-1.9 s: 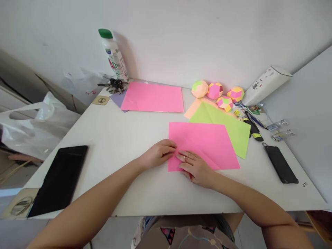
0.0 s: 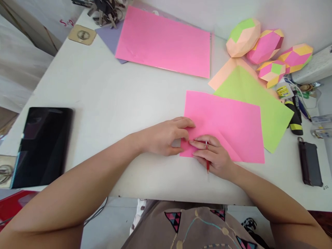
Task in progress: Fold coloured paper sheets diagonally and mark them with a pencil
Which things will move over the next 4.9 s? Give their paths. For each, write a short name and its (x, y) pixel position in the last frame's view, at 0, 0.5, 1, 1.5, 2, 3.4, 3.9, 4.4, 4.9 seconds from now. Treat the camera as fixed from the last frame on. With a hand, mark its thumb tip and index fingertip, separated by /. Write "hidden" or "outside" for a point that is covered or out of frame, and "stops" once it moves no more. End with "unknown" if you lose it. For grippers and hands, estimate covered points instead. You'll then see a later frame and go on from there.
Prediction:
red pencil: (208, 165) (208, 164) (208, 164) (207, 165) (217, 163) (223, 171) (224, 171) (223, 171) (229, 159)
small pink paper square: (191, 137) (190, 137) (190, 138) (192, 138) (196, 143) (202, 145) (202, 145) (202, 145) (200, 145)
left hand: (183, 147)/(186, 145) (184, 147)/(187, 144) (183, 148)/(187, 144) (183, 148)/(183, 149) (188, 149)/(180, 157) (191, 155)/(198, 158) (190, 155)/(199, 157) (190, 156)/(199, 157) (190, 150)/(196, 157)
right hand: (197, 153)/(193, 156) (198, 153)/(193, 157) (197, 153)/(193, 157) (197, 153)/(193, 157) (204, 154)/(199, 155) (211, 163)/(213, 167) (211, 163)/(213, 168) (211, 164)/(213, 167) (212, 157)/(217, 158)

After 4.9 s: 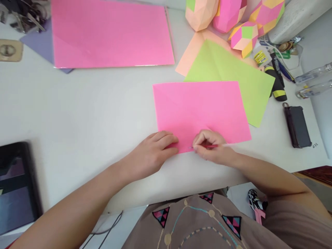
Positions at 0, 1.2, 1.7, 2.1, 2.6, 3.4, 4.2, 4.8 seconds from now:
red pencil: (210, 147) (224, 153) (222, 152) stops
small pink paper square: (179, 140) (196, 138) (192, 137) stops
left hand: (169, 148)/(178, 152) (190, 140)/(193, 138) (190, 142)/(188, 146) (189, 145)/(186, 148) (189, 146)/(188, 144) (189, 145)/(190, 146) (188, 146)/(188, 148) (188, 146)/(187, 148)
right hand: (194, 148)/(199, 148) (211, 151)/(205, 151) (211, 146)/(203, 151) (208, 146)/(202, 151) (209, 144)/(202, 148) stops

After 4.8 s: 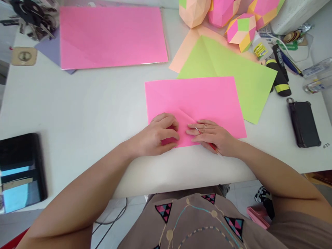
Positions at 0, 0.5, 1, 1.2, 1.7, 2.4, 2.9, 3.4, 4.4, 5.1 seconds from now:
creased pink paper sheet: (194, 110) (194, 110) (194, 110) (194, 110) (194, 110) (194, 110) (194, 110) (194, 110) (206, 116) (212, 124)
red pencil: (212, 146) (213, 146) (217, 146) (240, 142) (222, 153) (221, 153) (221, 153) (225, 140) (244, 123) (232, 150)
small pink paper square: (182, 133) (184, 134) (191, 132) (194, 131) (195, 128) (193, 128) (194, 128) (194, 128) (190, 140) (193, 146)
left hand: (178, 141)/(178, 143) (179, 139)/(179, 142) (182, 142)/(187, 146) (182, 144)/(192, 146) (183, 147)/(194, 145) (183, 147)/(194, 145) (182, 147)/(194, 146) (182, 146)/(194, 147) (182, 142)/(182, 129) (183, 136)/(185, 127)
right hand: (201, 138)/(191, 143) (201, 139)/(192, 142) (201, 140)/(195, 142) (229, 134)/(208, 137) (207, 147)/(209, 150) (207, 147)/(207, 150) (207, 147)/(208, 151) (207, 140)/(212, 141) (238, 111)/(241, 113) (218, 137)/(209, 129)

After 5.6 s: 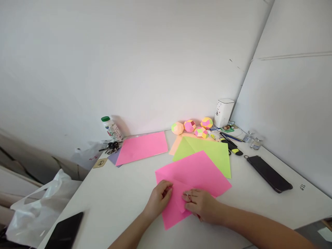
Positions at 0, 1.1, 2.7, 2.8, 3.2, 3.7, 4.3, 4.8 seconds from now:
red pencil: (198, 214) hidden (218, 185) (217, 186) (213, 187) (215, 193) stops
small pink paper square: (179, 196) hidden (236, 160) stops
right hand: (190, 209)/(186, 209) (230, 165)/(224, 161) (214, 176)/(211, 180) (213, 178)/(209, 183) (210, 180)/(207, 188) (208, 182)/(206, 190) stops

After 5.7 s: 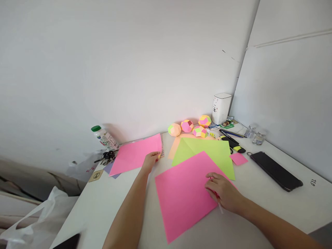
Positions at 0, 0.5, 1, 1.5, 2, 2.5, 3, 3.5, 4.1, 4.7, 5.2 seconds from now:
red pencil: (218, 198) (205, 190) (182, 189) (172, 186) (183, 191) (177, 204) (176, 182) (174, 182) (175, 185) (182, 178) (189, 179)
plastic pack of coloured paper: (137, 154) (147, 168) (149, 183) (140, 184) (141, 183) (143, 182) (144, 182) (141, 183) (140, 184) (148, 183) (154, 183)
yellow paper sheet: hidden hidden hidden hidden hidden hidden hidden hidden (168, 180) (177, 177) (185, 174)
left hand: (160, 153)/(159, 152) (157, 179)/(160, 173) (167, 203)/(172, 198) (165, 197)/(162, 198) (161, 195)/(154, 192) (164, 196)/(158, 192) (168, 195)/(164, 190) (167, 195)/(164, 191) (168, 194)/(164, 189) (179, 192)/(179, 177) (183, 191)/(181, 179)
right hand: (209, 188)/(209, 198) (194, 188)/(193, 189) (175, 188)/(180, 181) (171, 192)/(177, 187) (172, 190)/(178, 187) (171, 196)/(166, 197) (166, 191)/(167, 180) (167, 189)/(168, 180) (172, 187)/(170, 177) (178, 183)/(174, 176) (186, 186)/(181, 179)

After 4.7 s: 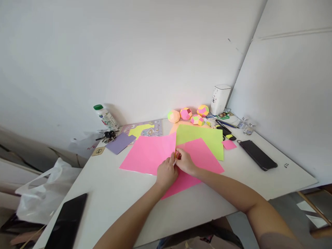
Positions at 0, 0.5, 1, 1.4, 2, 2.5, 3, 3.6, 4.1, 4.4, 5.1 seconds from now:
creased pink paper sheet: (192, 164) (192, 164) (192, 164) (192, 164) (192, 164) (192, 164) (173, 178) (191, 144) (188, 137) (187, 135) (184, 137)
red pencil: (178, 156) (185, 157) (210, 157) (217, 157) hidden hidden hidden (246, 174) (246, 172) (245, 172) (214, 168)
plastic pack of coloured paper: (149, 155) (154, 156) (161, 155) (166, 153) (137, 143) (131, 139) stops
yellow paper sheet: (174, 155) (182, 153) (197, 159) (201, 159) (228, 157) (216, 167) (216, 179) (206, 186) (207, 183) (205, 189) (199, 195)
left hand: (175, 167)/(176, 155) (178, 167)/(178, 158) (180, 173)/(182, 158) (185, 176)/(186, 158) (152, 146)/(152, 136) (166, 141)/(163, 136) (170, 174)/(166, 157) (176, 145)/(176, 141) (178, 151)/(179, 144) (173, 147)/(175, 141) (176, 192)/(183, 184)
right hand: (175, 159)/(172, 154) (182, 162)/(178, 157) (202, 160)/(200, 149) (207, 158)/(206, 146) (263, 156)/(257, 144) (245, 163)/(239, 153) (248, 167)/(238, 156) (238, 175)/(231, 164) (237, 173)/(233, 164) (235, 172)/(232, 164) (209, 166)/(205, 157)

